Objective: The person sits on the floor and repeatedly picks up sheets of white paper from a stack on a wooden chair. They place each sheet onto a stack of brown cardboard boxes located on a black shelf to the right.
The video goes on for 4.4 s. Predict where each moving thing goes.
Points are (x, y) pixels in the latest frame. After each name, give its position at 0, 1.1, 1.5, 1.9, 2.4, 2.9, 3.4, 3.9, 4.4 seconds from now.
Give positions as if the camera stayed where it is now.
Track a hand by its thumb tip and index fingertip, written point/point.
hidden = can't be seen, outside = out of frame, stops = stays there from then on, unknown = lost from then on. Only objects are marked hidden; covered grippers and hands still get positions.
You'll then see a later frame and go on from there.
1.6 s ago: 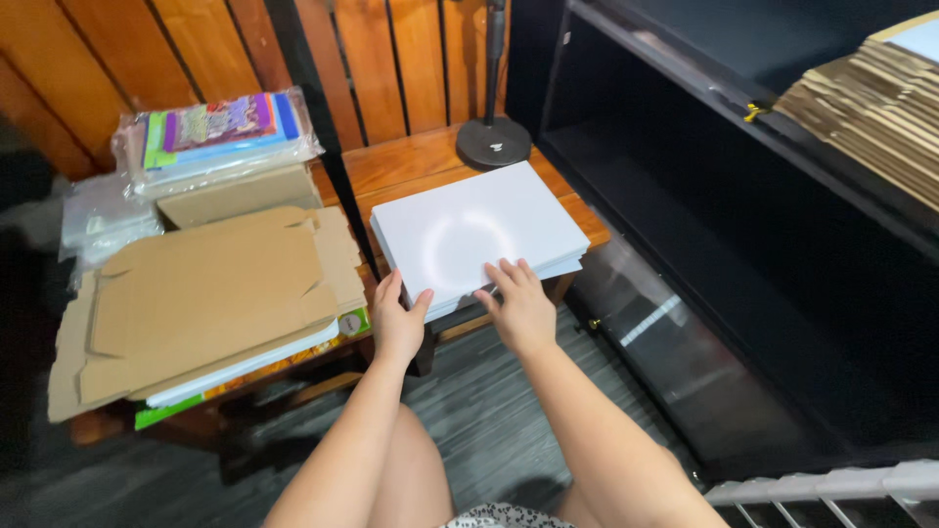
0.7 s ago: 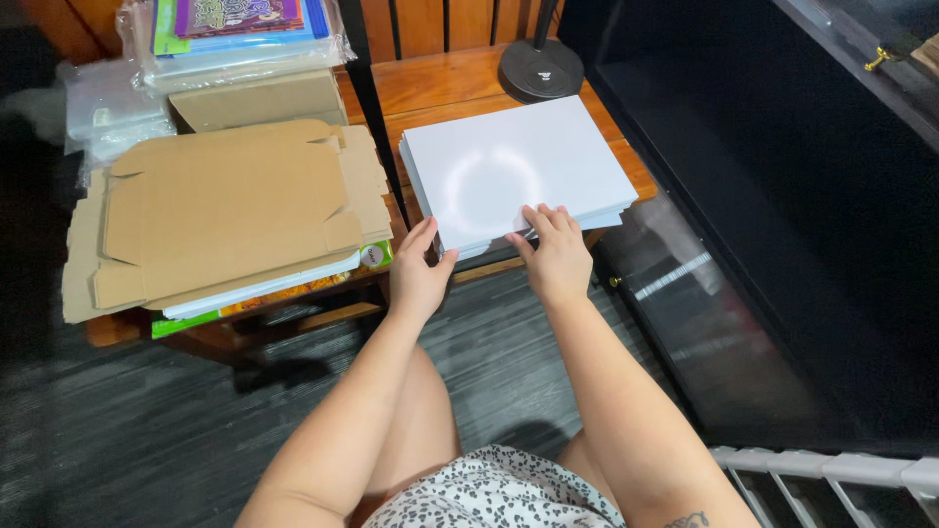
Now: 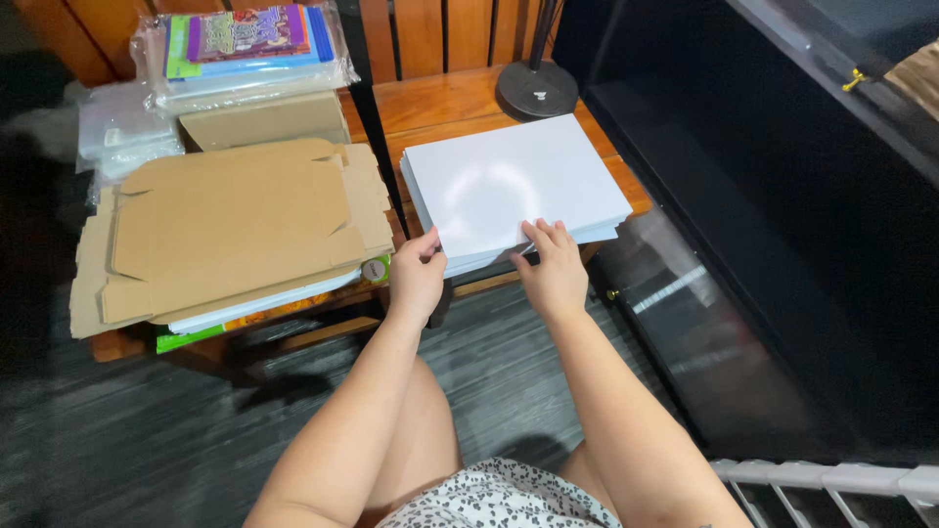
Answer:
white paper sheet: (515, 183) (519, 177) (516, 181) (517, 182) (544, 206) (571, 200) (572, 198) (573, 199) (592, 175)
left hand: (440, 257)/(435, 231) (454, 226)/(446, 210) (452, 233)/(446, 213) (448, 221)/(432, 209) (438, 223)/(413, 210) (490, 240)/(478, 221) (511, 256)/(490, 226) (524, 258)/(498, 214) (527, 245)/(505, 191)
right hand: (512, 259)/(525, 228) (474, 227)/(477, 236) (463, 246)/(480, 244) (471, 255)/(485, 250) (569, 297)/(569, 278) (638, 282)/(643, 267) (634, 278)/(644, 265) (625, 276)/(641, 257) (648, 264)/(667, 237)

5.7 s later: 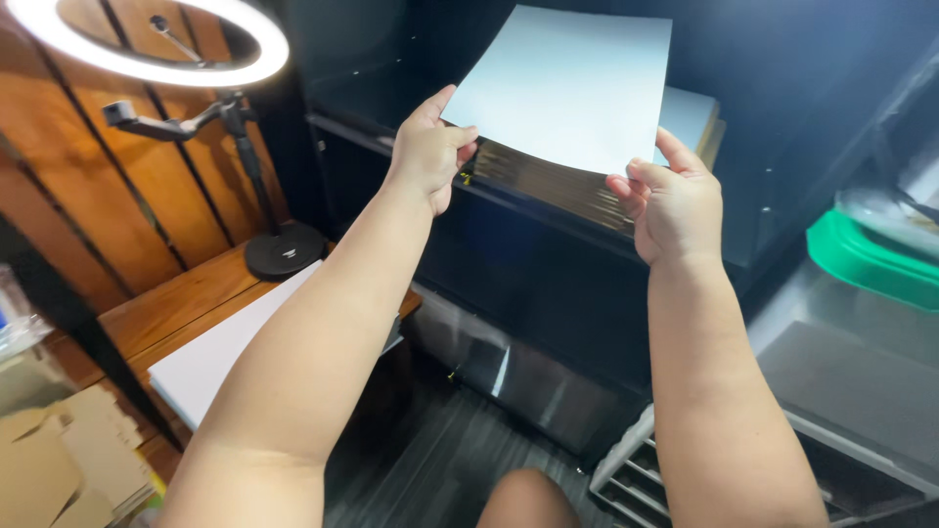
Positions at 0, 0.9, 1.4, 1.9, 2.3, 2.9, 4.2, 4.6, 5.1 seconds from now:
white paper sheet: (572, 84) (620, 106) (620, 108) (620, 110) (622, 111) (622, 117) (622, 117) hidden hidden
left hand: (475, 131)/(452, 89) (530, 117)/(526, 81) (530, 122)/(525, 91) (529, 124)/(519, 102) (527, 126)/(517, 108) (513, 165)/(507, 139) (235, 434)/(186, 428) (232, 434)/(189, 430) (243, 467)/(202, 444)
right hand: (631, 168)/(644, 126) (673, 140)/(698, 122) (678, 143)/(700, 135) (681, 146)/(697, 138) (676, 158)/(696, 149) (684, 204)/(703, 184) (304, 407)/(306, 383) stops

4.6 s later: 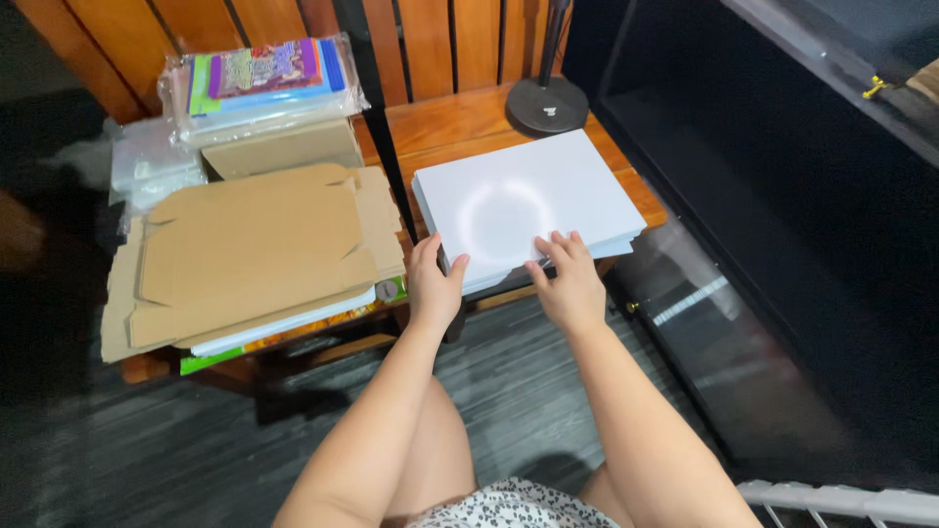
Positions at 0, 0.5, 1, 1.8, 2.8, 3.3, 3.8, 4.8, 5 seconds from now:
white paper sheet: (528, 201) (528, 201) (528, 201) (526, 196) (527, 198) (530, 197) (528, 201) (592, 219) (595, 216)
left hand: (466, 256)/(436, 235) (468, 288)/(444, 252) (468, 293)/(446, 257) (458, 287)/(445, 246) (462, 258)/(438, 241) (473, 242)/(454, 240) (466, 240)/(448, 239) (519, 265)/(511, 248) (521, 267)/(503, 242)
right hand: (525, 265)/(537, 243) (527, 261)/(538, 242) (527, 259)/(538, 240) (528, 252)/(538, 235) (499, 266)/(493, 272) (484, 255)/(490, 267) (492, 266)/(504, 268) (668, 286)/(675, 277) (659, 299)/(670, 283)

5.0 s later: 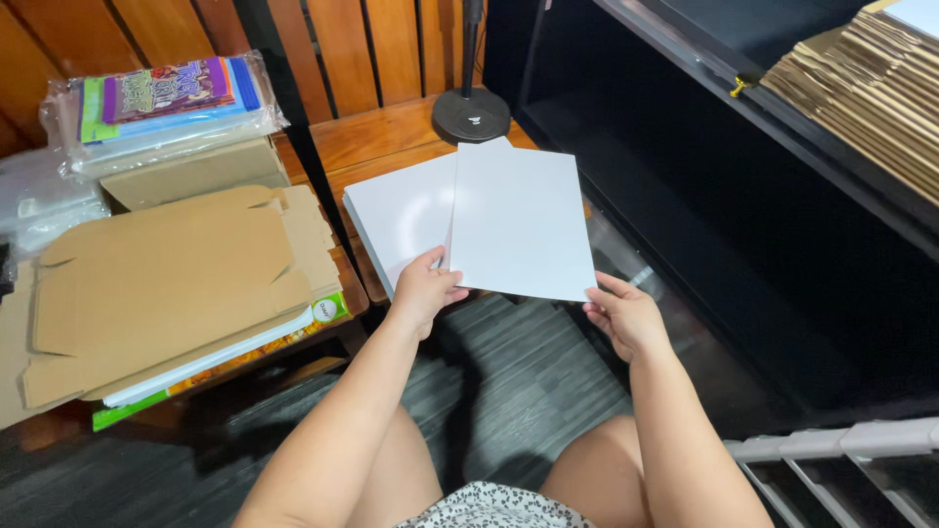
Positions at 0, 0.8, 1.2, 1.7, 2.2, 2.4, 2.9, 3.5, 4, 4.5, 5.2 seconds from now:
white paper sheet: (519, 219) (522, 218) (522, 207) (585, 103) outside outside outside outside outside outside outside
left hand: (456, 274)/(438, 252) (477, 282)/(448, 241) (472, 268)/(444, 221) (510, 184)/(478, 110) (701, 61)/outside (809, 37)/outside outside outside (938, 19)/outside (933, 32)/outside (932, 38)/outside
right hand: (588, 290)/(596, 275) (582, 287)/(595, 267) (589, 275)/(602, 247) (679, 201)/(703, 159) outside outside outside outside outside outside outside

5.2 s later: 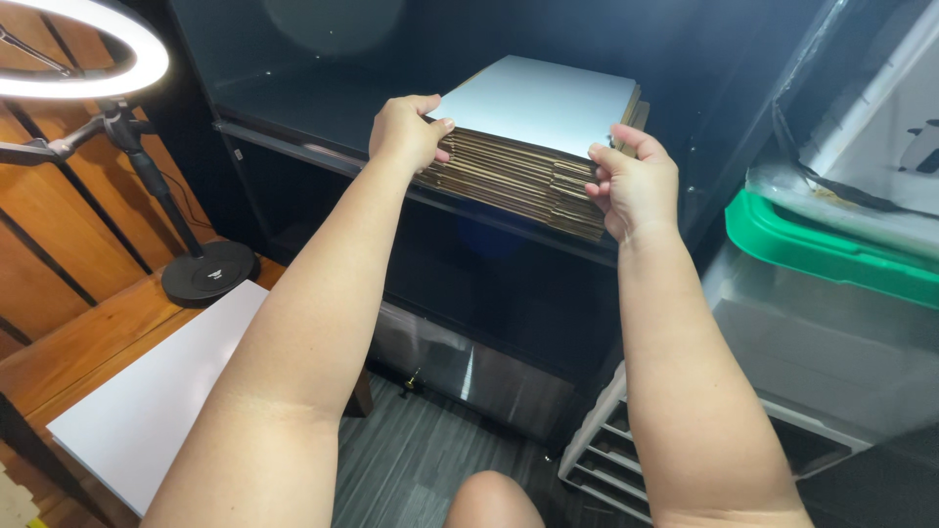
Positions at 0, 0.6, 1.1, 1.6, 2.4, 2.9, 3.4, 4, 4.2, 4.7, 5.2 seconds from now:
left hand: (450, 125)/(438, 102) (373, 304)/(363, 285) (190, 459)/(180, 444) (162, 509)/(121, 494) (142, 527)/(126, 501) (144, 527)/(125, 505) (142, 522)/(126, 502) (156, 520)/(126, 498) (156, 518)/(130, 495) (144, 522)/(125, 498) (141, 516)/(127, 499)
right hand: (590, 150)/(608, 130) (727, 404)/(678, 404) unknown

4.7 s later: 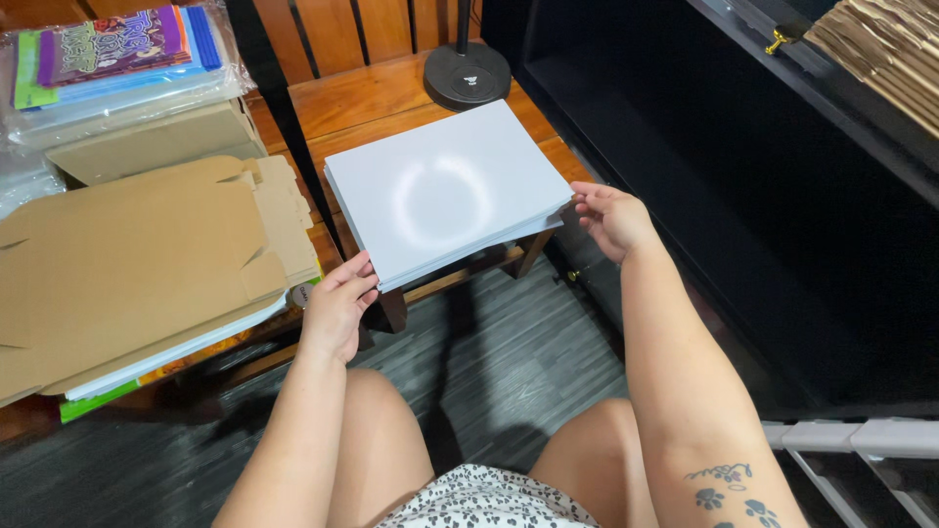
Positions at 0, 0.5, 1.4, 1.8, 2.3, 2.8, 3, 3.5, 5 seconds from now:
white paper sheet: (448, 188) (448, 190) (450, 178) (452, 180) (456, 194) (513, 193) (517, 191) (515, 191) outside
left hand: (374, 280)/(364, 253) (374, 275)/(365, 254) (364, 236)/(379, 242) (374, 216)/(372, 218) (371, 213)/(362, 213) (439, 253)/(423, 223) (447, 245)/(441, 223) (462, 256)/(442, 222) outside
right hand: (589, 198)/(572, 185) (565, 205)/(558, 196) (392, 249)/(396, 253) (399, 257)/(404, 261) (448, 287)/(450, 284) (596, 263)/(602, 245) (604, 256)/(607, 240) (595, 267)/(600, 239) outside

